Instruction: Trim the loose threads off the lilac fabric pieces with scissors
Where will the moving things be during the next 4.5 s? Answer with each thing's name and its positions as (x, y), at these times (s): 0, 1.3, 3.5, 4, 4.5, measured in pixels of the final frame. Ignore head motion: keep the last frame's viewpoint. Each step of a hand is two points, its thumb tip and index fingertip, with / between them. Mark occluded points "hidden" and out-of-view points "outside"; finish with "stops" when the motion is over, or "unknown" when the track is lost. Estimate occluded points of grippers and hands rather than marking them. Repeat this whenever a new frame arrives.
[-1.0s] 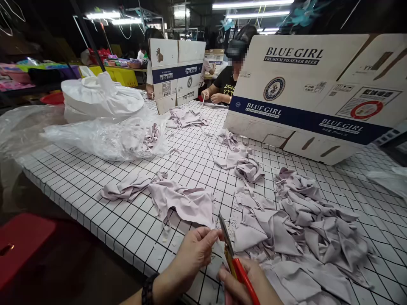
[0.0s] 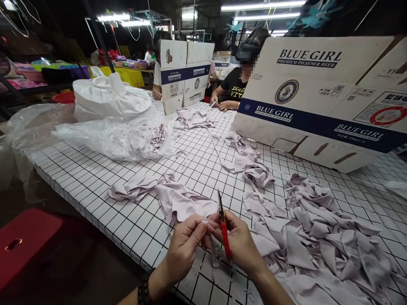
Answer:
red and yellow scissors: (223, 225) (232, 243) hidden (249, 206) (225, 229)
lilac fabric piece with straps: (184, 204) (185, 205) (199, 130) stops
lilac fabric piece with straps: (244, 162) (244, 162) (247, 157) (245, 189) (230, 196)
left hand: (205, 222)/(214, 234) (210, 227)/(211, 243) (228, 168)/(226, 165) (227, 213)/(223, 218) (206, 220)/(212, 225)
right hand: (209, 224)/(217, 226) (222, 247)/(243, 249) unknown

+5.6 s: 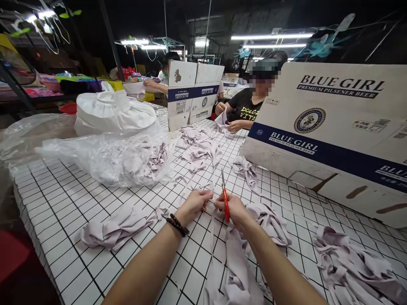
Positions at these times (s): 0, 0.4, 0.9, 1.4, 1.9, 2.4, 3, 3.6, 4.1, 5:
red and yellow scissors: (225, 197) (225, 193) (223, 192) (222, 195) (227, 194) (261, 172) hidden hidden outside outside
lilac fabric piece with straps: (235, 267) (238, 263) (235, 260) (234, 261) (236, 261) (236, 286) outside outside outside (197, 282)
left hand: (215, 192)/(214, 197) (213, 195)/(215, 192) (215, 191)/(216, 194) (217, 194)/(215, 193) (212, 187)/(211, 191) (213, 212)/(213, 225) outside outside outside outside
right hand: (213, 196)/(213, 197) (211, 192)/(218, 195) (211, 191)/(216, 195) (212, 194)/(215, 196) (215, 191)/(219, 194) (235, 175)/(237, 178) unknown

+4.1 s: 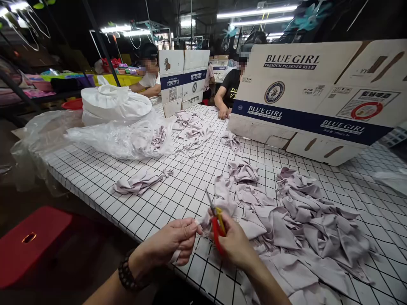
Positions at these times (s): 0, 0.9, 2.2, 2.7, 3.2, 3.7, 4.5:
red and yellow scissors: (221, 211) (207, 205) (255, 228) (240, 243) (239, 243) (238, 243) (236, 225)
lilac fabric piece with straps: (218, 212) (196, 195) (209, 202) (207, 200) (206, 201) (205, 201) (206, 204)
left hand: (200, 223)/(201, 234) (218, 240)/(222, 250) (218, 219)/(227, 231) (218, 222)/(219, 243) (219, 224)/(218, 242) (217, 224)/(217, 239) (231, 252)/(235, 265)

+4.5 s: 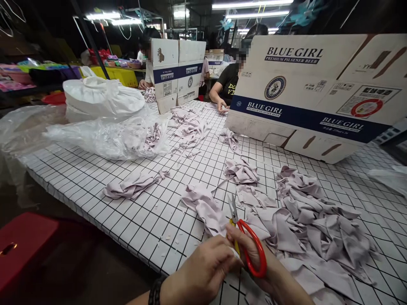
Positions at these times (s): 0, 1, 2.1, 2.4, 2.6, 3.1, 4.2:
red and yellow scissors: (240, 232) (302, 232) (209, 231) (211, 222) (214, 225) (228, 227) (236, 241)
lilac fabric piece with straps: (207, 210) (203, 230) (220, 208) (217, 201) stops
right hand: (227, 224)/(232, 240) (266, 242)/(279, 247) (205, 241)/(207, 234) (203, 226)/(204, 222) (205, 225)/(208, 221) (211, 226)/(217, 226) (228, 250)/(246, 251)

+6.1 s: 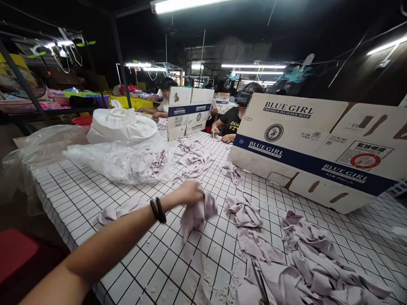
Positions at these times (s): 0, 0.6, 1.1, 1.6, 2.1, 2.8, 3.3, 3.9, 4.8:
red and yellow scissors: hidden hidden (274, 279) (238, 274) outside (218, 230) (240, 253) (236, 245) (273, 218)
lilac fabric piece with straps: (244, 212) (248, 211) (212, 203) (222, 204) (213, 224) (202, 216) (204, 224) (203, 235) (205, 237)
left hand: (202, 195)/(201, 196) (243, 201)/(241, 199) (212, 190)/(211, 184) (197, 166)/(213, 168) (198, 247)/(194, 241) (199, 260)/(197, 269) (204, 257)/(219, 277) (210, 288)/(217, 297) (204, 293)/outside

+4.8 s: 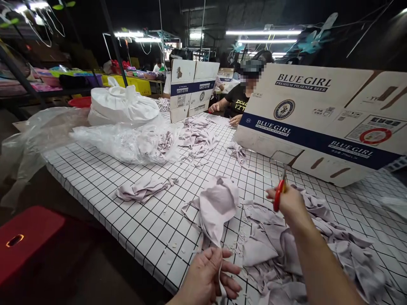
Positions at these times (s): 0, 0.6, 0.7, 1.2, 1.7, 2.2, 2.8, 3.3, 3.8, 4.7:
red and yellow scissors: (280, 188) (240, 246) (235, 233) (196, 232) (197, 216) (257, 235) (243, 248) (263, 275) (253, 280) (250, 278)
lilac fabric piece with straps: (217, 206) (220, 208) (219, 209) (211, 204) (214, 222) (219, 222) (219, 222) (220, 222) (218, 220) (218, 219)
left hand: (220, 246)/(226, 255) (230, 253)/(231, 262) (225, 253)/(227, 266) (207, 265)/(212, 280) (211, 250)/(215, 261) (231, 245)/(236, 253) (230, 264)/(240, 275) (227, 254)/(234, 266) (228, 258)/(233, 274) (228, 254)/(229, 275)
right hand: (259, 185)/(271, 187) (226, 252)/(223, 239) (225, 248)/(216, 237) (207, 245)/(199, 244) (204, 224)/(202, 221) (245, 236)/(251, 238) (235, 257)/(235, 247) (250, 288)/(263, 284) (243, 292)/(260, 291) (243, 280)/(267, 295)

